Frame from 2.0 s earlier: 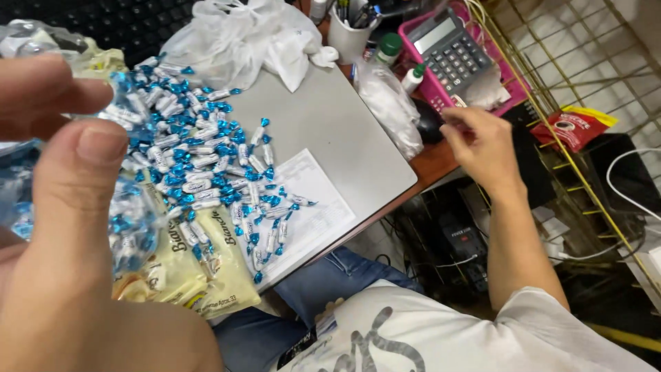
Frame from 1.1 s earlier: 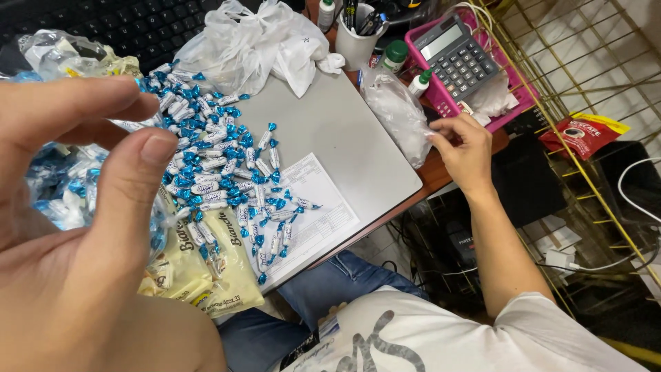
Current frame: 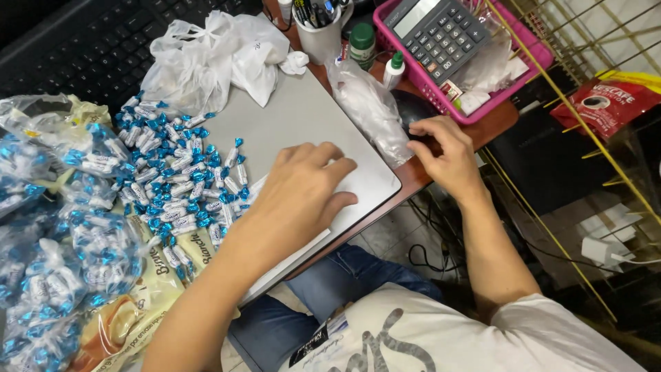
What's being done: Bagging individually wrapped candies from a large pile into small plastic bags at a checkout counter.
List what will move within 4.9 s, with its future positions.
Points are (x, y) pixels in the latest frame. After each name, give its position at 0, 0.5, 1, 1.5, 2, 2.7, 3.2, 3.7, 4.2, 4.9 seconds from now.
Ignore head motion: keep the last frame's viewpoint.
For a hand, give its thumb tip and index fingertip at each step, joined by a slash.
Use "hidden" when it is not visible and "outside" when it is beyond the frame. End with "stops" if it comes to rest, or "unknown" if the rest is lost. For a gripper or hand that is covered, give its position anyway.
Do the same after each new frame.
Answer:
small clear plastic bag: hidden (389, 137) (465, 129) (289, 159) (112, 143) (96, 151) (63, 134) (45, 136) (1, 138) (24, 144)
left hand: (354, 201)/(352, 171) (395, 189)/(396, 143) (407, 171)/(380, 149) (270, 129)/(269, 112) (50, 133)/(50, 114) (8, 141)/(11, 125) outside outside (2, 124)/(4, 152) outside
right hand: (410, 142)/(413, 130) (404, 133)/(407, 135) (517, 109)/(525, 118) (253, 102)/(247, 84) (58, 84)/(43, 29) (61, 74)/outside (59, 78)/outside (48, 103)/outside (37, 167)/outside (120, 99)/(110, 83)

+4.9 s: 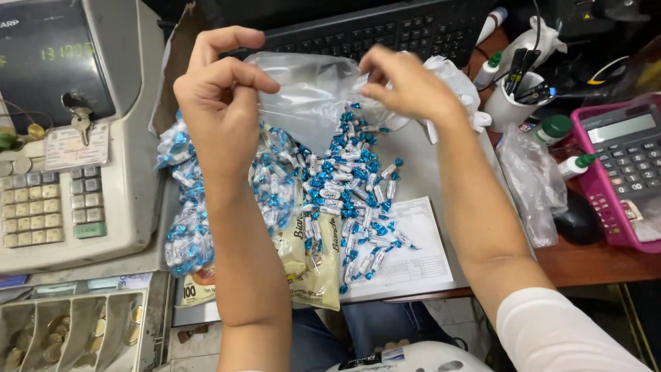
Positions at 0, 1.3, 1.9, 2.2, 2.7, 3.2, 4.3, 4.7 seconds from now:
small clear plastic bag: (308, 95) (366, 127) (320, 96) (339, 97) (372, 140) (373, 144) (379, 140) (375, 126)
handful of blue-and-white wrapped candies: hidden hidden hidden hidden (405, 48) (387, 42) (392, 83) hidden
left hand: (249, 83)/(279, 87) (367, 121)/(369, 77) (323, 90)/(300, 28) (331, 97)/(310, 34) (380, 128)/(376, 71) (387, 110)/(378, 82) (377, 117)/(373, 70) (371, 115)/(364, 67)
right hand: (360, 91)/(359, 77) (380, 87)/(361, 68) (359, 172)/(364, 130) (392, 136)/(384, 124) (396, 60)/(389, 68) (377, 54)/(376, 56) (387, 98)/(382, 106) (396, 96)/(386, 65)

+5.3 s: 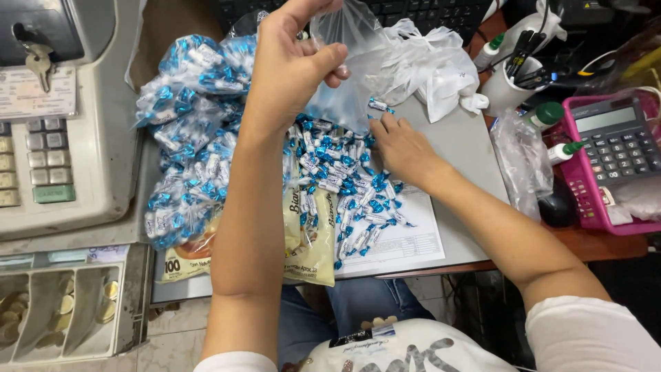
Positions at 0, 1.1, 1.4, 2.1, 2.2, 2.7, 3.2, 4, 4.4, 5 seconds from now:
small clear plastic bag: (343, 77) (385, 116) (371, 98) (340, 94) (336, 90) (364, 110) (346, 102) (365, 119) (343, 82) (329, 58)
handful of blue-and-white wrapped candies: hidden hidden hidden hidden (383, 134) (377, 36) (378, 42) hidden hidden hidden
left hand: (343, 48)/outside (394, 92)/(401, 38) (372, 77)/(370, 26) (339, 46)/(333, 32) (341, 44)/(329, 7) (373, 82)/(376, 23) (361, 71)/(364, 9) (372, 80)/(381, 28) (346, 54)/outside (323, 39)/outside
right hand: (378, 147)/(373, 126) outside (435, 68)/(448, 27) (390, 159)/(375, 146) (392, 143)/(382, 134) (389, 11)/(379, 8) (394, 18)/(377, 12) (375, 80)/(362, 71) (347, 198)/(349, 133) (411, 93)/(393, 84)

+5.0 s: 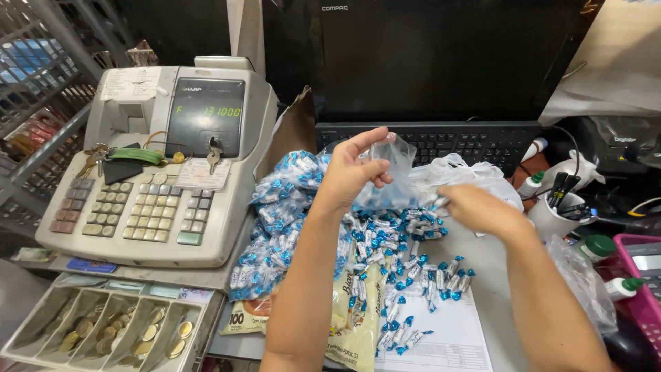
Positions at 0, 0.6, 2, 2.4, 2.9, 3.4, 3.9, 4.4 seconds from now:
small clear plastic bag: (389, 178) (424, 212) (407, 198) (413, 211) (407, 206) (417, 210) (406, 205) (407, 206)
handful of blue-and-white wrapped candies: (440, 203) (446, 186) hidden hidden hidden hidden hidden hidden
handful of blue-and-white wrapped candies: hidden hidden (436, 236) (449, 173) (453, 163) hidden hidden hidden
left hand: (387, 165)/(387, 131) (418, 195)/(432, 159) (405, 181)/(413, 152) (425, 198)/(432, 168) (420, 195)/(429, 160) (420, 194)/(426, 156) (413, 188)/(418, 154) (414, 189)/(423, 160)
right hand: (453, 210)/(438, 201) (447, 195)/(443, 186) (447, 249)/(448, 251) (468, 179)/(468, 183) (424, 162)/(433, 165) (448, 163)/(450, 159) (465, 262)/(451, 254) (469, 271)/(463, 266)

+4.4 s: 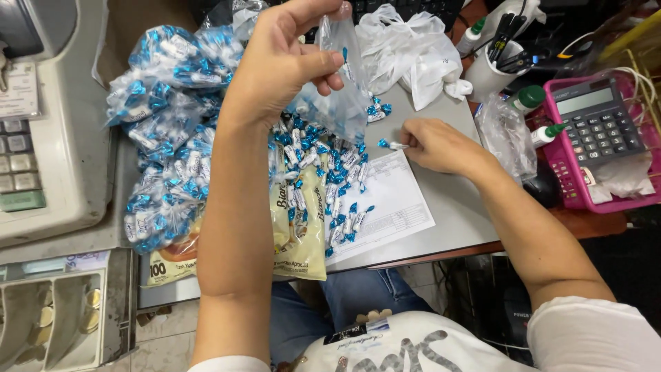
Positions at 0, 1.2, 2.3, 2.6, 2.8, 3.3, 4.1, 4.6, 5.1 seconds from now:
small clear plastic bag: (337, 88) (349, 91) (343, 87) (364, 108) (371, 105) (389, 21) outside (363, 41) (377, 92)
left hand: (342, 60)/(350, 9) (346, 69)/(350, 4) (344, 69)/(348, 4) (351, 72)/(357, 10) (348, 63)/(368, 30) (359, 5)/(428, 76) (357, 14)/(360, 13) (349, 51)/(352, 53) (386, 31)/(407, 16)
right hand: (412, 150)/(405, 146) (377, 81)/(360, 58) (415, 83)/(441, 87) (364, 86)/(349, 63) (369, 91)/(385, 29) (365, 59)/(395, 88) (406, 21)/outside (385, 35)/(371, 43) (383, 21)/(396, 13)

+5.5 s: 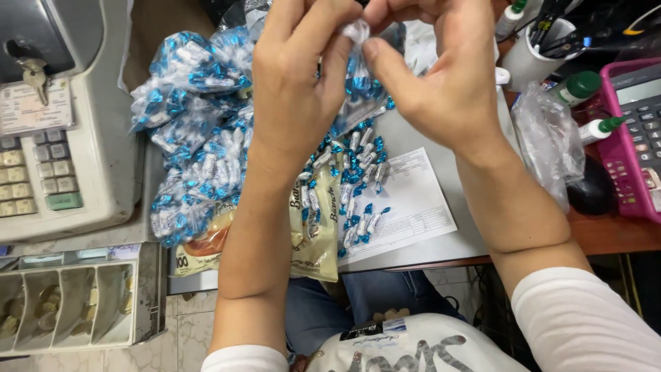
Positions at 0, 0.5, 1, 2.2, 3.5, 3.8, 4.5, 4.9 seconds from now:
small clear plastic bag: (362, 77) (372, 66) (368, 67) (247, 121) stops
small clear plastic bag: hidden hidden hidden hidden (570, 194) (577, 193) (542, 236) (479, 239)
left hand: (346, 23)/(357, 13) (361, 23)/(361, 28) (370, 30)/(366, 19) (284, 144)/(253, 92) (550, 274)/(569, 210) (563, 244)/(550, 187) (537, 254)/(574, 193) (472, 211)/(473, 217)
right hand: (367, 33)/(387, 8) (367, 16)/(374, 8) (376, 12)/(367, 11) outside (584, 195)/(583, 193) (591, 199)/(601, 196) (523, 221)/(542, 209) (496, 235)/(496, 223)

